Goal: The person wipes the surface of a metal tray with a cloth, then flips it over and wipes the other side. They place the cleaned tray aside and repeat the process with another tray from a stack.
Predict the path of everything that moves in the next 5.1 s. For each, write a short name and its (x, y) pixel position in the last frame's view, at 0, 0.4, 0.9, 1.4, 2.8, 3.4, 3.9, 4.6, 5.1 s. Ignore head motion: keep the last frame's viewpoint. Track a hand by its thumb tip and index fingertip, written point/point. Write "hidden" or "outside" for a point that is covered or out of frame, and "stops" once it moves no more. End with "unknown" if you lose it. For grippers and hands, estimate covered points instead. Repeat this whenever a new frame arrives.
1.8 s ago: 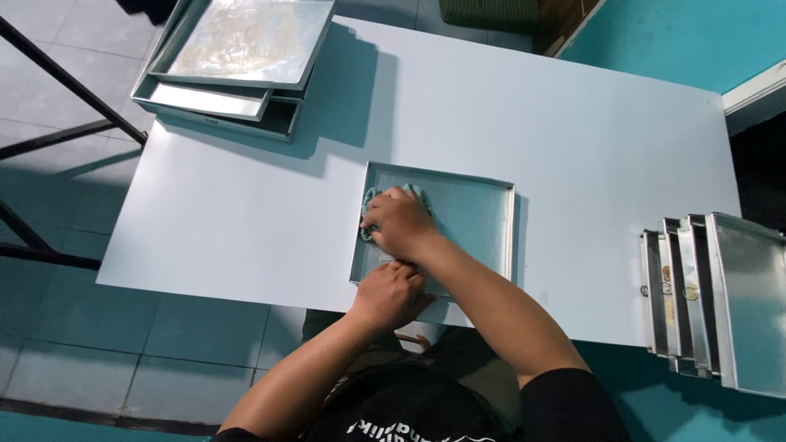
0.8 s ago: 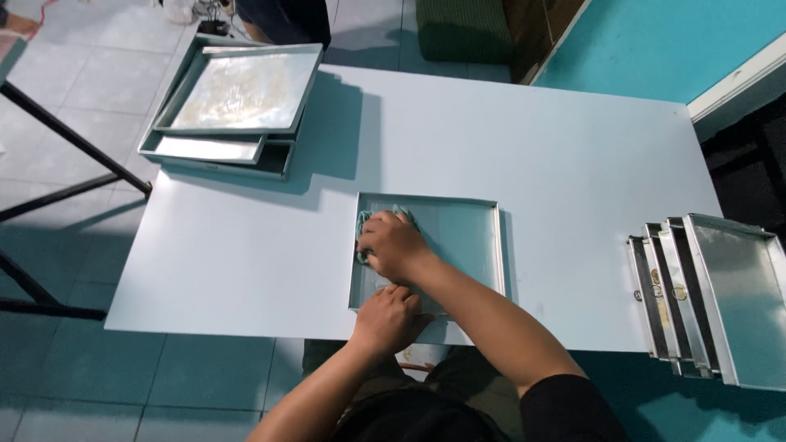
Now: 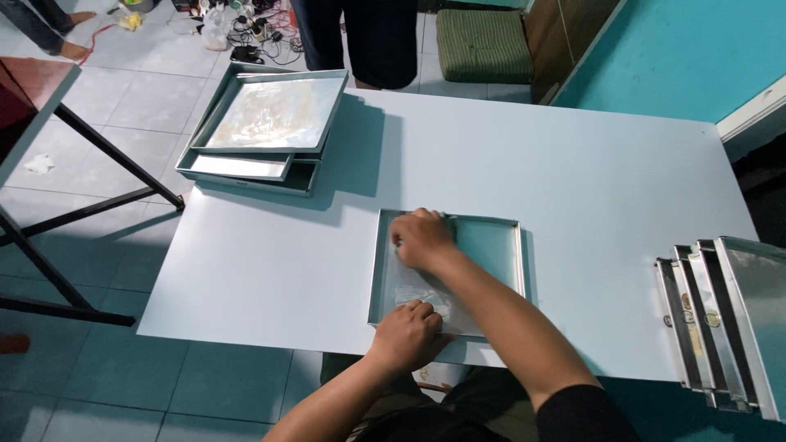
crumpled green cloth: (424, 230) (417, 255) (454, 242) (424, 255) (468, 245) (449, 237) (422, 249) (520, 278) (593, 304)
left hand: (452, 337)/(430, 329) (451, 335)/(431, 327) (452, 335)/(433, 328) (447, 334)/(426, 329) (443, 332)/(430, 327) (445, 335)/(427, 329) (441, 337)/(434, 329) (446, 342)/(439, 330) (382, 270)/(368, 263)
right hand: (411, 244)/(398, 246) (414, 271)/(408, 266) (449, 251)/(452, 244) (421, 273)/(415, 262) (460, 260)/(461, 249) (450, 248)/(453, 233) (418, 267)/(418, 252) (539, 260)/(536, 248) (624, 325)/(622, 267)

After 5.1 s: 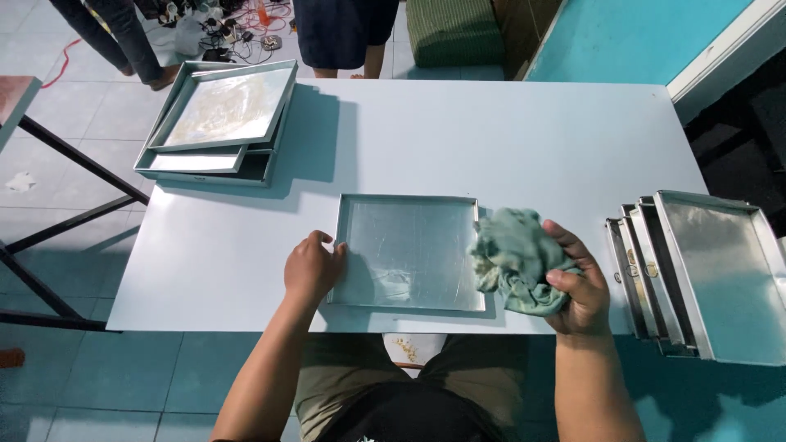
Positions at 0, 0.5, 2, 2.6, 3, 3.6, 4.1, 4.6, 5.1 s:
crumpled green cloth: (521, 259) (517, 214) (444, 213) (411, 221) (400, 224) (426, 242) (383, 250) (412, 259) (391, 261)
right hand: (547, 275)/(545, 222) (533, 232)/(543, 192) (442, 251)/(426, 227) (433, 245)/(406, 238) (392, 264)/(381, 249) (448, 275)/(439, 266) (383, 298)/(364, 291) (428, 295)/(415, 294) (413, 300)/(404, 301)

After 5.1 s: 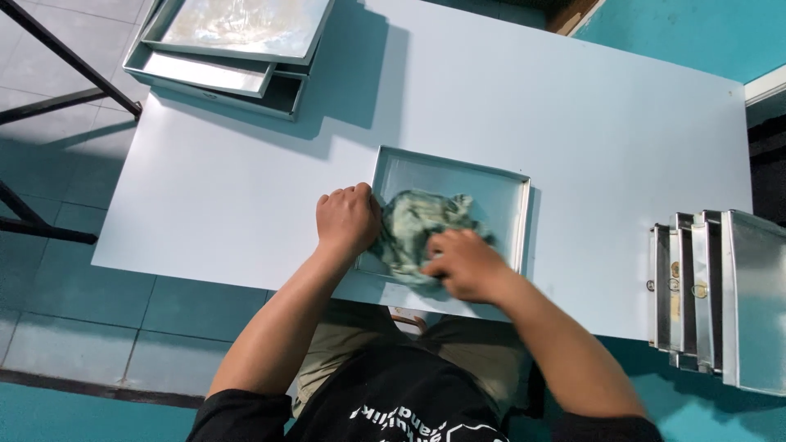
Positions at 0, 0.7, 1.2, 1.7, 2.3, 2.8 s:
crumpled green cloth: (426, 233) (416, 225) (457, 218) (451, 208) (417, 210) (487, 207)
left hand: (365, 201)/(365, 205) (368, 201)/(367, 204) (369, 202)/(367, 205) (365, 201)/(366, 206) (369, 200)/(367, 204) (388, 224)/(366, 219)
right hand: (445, 279)/(435, 279) (403, 263)/(389, 254) (458, 248)/(449, 217) (439, 245)/(425, 217) (405, 252)/(395, 233) (474, 225)/(468, 190)

